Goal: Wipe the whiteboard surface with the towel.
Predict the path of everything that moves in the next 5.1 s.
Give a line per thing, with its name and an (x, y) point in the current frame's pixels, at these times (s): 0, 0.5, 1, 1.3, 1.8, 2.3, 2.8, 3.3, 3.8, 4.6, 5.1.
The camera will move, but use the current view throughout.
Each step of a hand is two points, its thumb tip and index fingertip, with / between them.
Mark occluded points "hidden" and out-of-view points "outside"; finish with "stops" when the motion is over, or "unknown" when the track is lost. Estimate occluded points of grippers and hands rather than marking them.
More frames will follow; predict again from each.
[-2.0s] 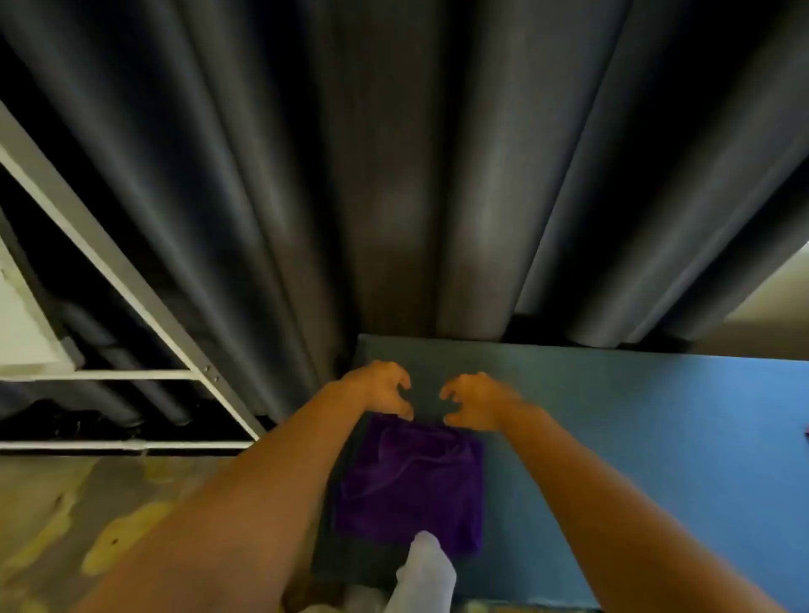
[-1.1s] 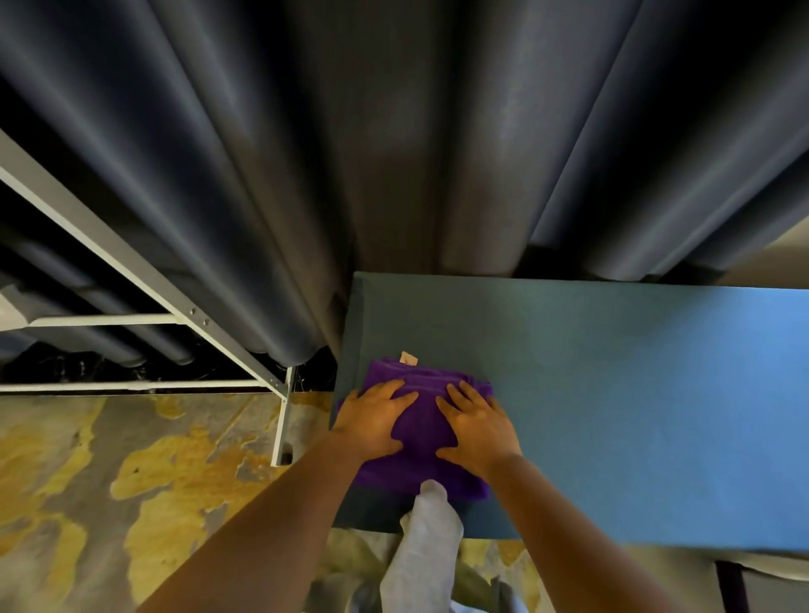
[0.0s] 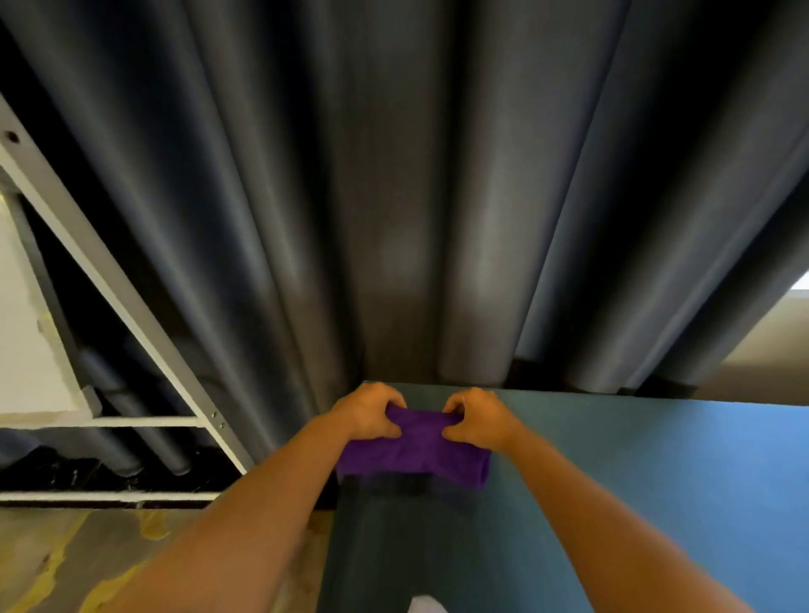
purple towel: (417, 449) (355, 230) (50, 101) outside outside outside outside outside outside outside outside
left hand: (398, 433)/(406, 416) (331, 229)/(344, 207) (47, 100)/(75, 73) outside outside outside outside outside outside outside outside
right hand: (442, 431)/(441, 417) (396, 217)/(394, 203) (149, 83)/(147, 67) outside outside outside outside outside outside outside outside

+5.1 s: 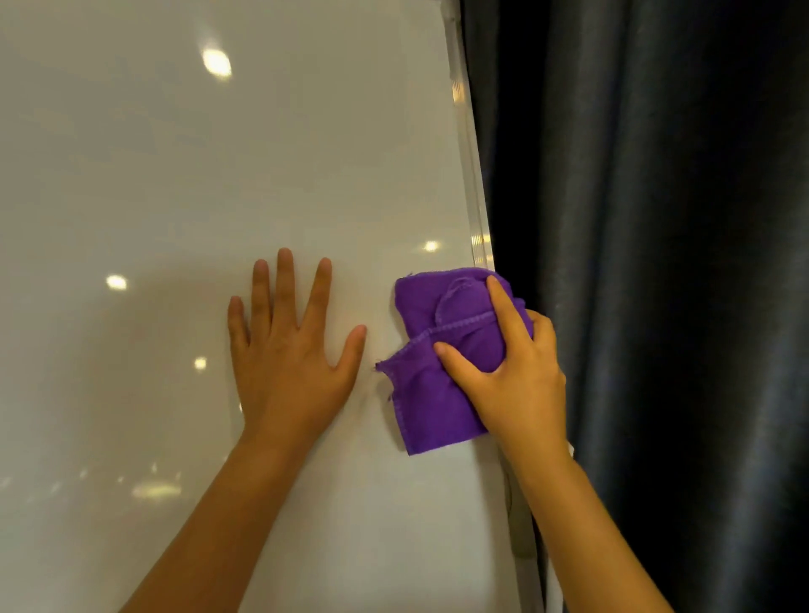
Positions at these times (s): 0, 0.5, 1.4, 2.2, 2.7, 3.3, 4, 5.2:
purple towel: (458, 356) (471, 362) (460, 537) outside outside outside outside outside
left hand: (357, 327)/(315, 260) (366, 325)/(326, 261) (376, 373)/(345, 304) (408, 534)/(370, 450) (393, 597)/(356, 509) outside outside outside
right hand: (439, 342)/(499, 277) (445, 333)/(490, 254) (423, 476)/(493, 401) outside/(576, 572) outside outside outside outside

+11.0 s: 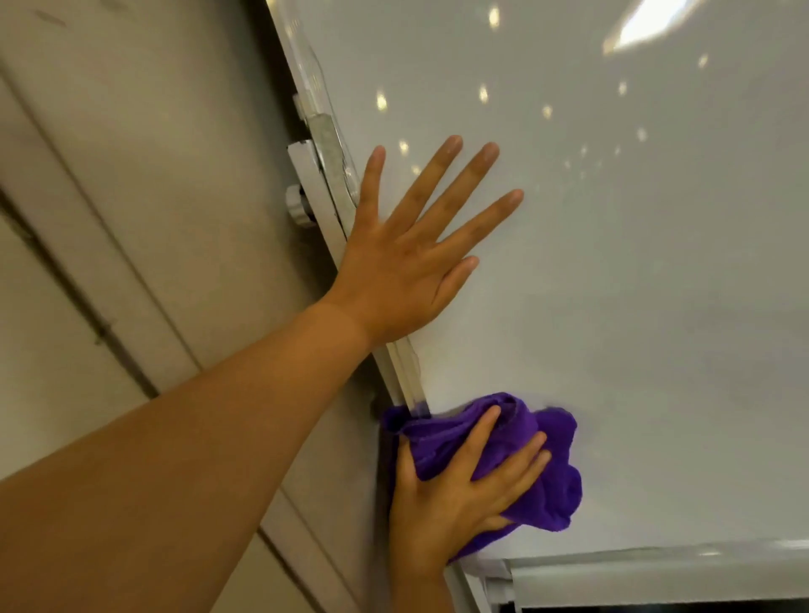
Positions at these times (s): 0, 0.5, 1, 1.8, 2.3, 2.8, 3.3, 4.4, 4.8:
purple towel: (487, 468) (470, 374) (453, 278) (452, 213) (442, 192) outside outside (376, 5) outside
left hand: (474, 247)/(502, 180) (379, 10)/outside (399, 22)/outside outside outside (415, 1)/outside (436, 24)/outside (495, 122)/(525, 54) (499, 122)/(529, 58)

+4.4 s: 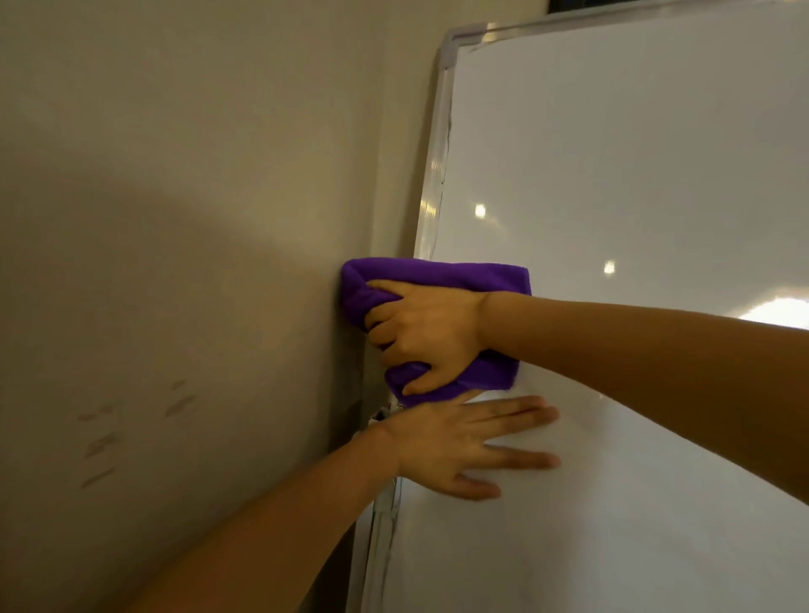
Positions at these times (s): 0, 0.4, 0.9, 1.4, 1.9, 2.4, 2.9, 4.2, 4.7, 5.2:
purple towel: (436, 322) (462, 207) (457, 243) (476, 146) (471, 162) (470, 152) (495, 66) outside (720, 38) outside
left hand: (502, 471)/(548, 432) (505, 475)/(551, 439) (501, 471)/(548, 432) (513, 452)/(554, 386) (516, 398)/(552, 337) (527, 338)/(556, 274) (536, 308)/(559, 230) (553, 248)/(556, 169) (593, 195)/(574, 119) (640, 191)/(627, 110)
right hand: (397, 382)/(395, 358) (416, 264)/(401, 224) (410, 293)/(404, 258) (416, 197)/(422, 159) (429, 214)/(419, 172) (420, 195)/(410, 163) (433, 79)/(445, 27) outside (641, 21)/outside outside

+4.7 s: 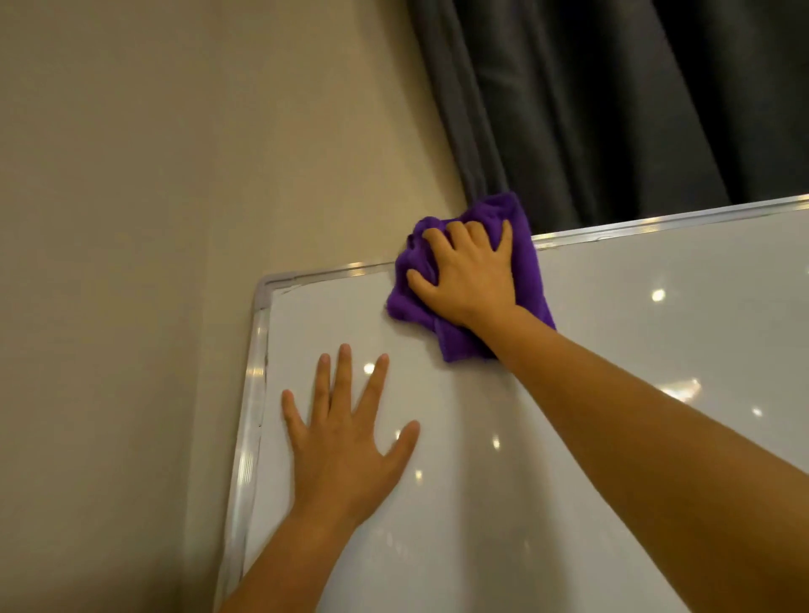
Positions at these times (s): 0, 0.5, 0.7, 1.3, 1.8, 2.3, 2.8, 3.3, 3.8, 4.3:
purple towel: (471, 278) (630, 257) (685, 248) (625, 254) (716, 240) outside outside (756, 235) outside outside
left hand: (409, 420)/(374, 352) (445, 415)/(416, 342) (524, 365)/(465, 310) (542, 362)/(489, 307) (676, 363)/(608, 299) (712, 335)/(659, 280) outside/(755, 281) outside/(763, 280) outside/(779, 285) outside
right hand: (411, 271)/(429, 241) (576, 248)/(587, 212) (625, 235)/(641, 202) (570, 245)/(576, 211) (668, 231)/(660, 200) (785, 193)/(805, 177) outside/(804, 177) (711, 209)/(702, 198) outside/(808, 180) outside

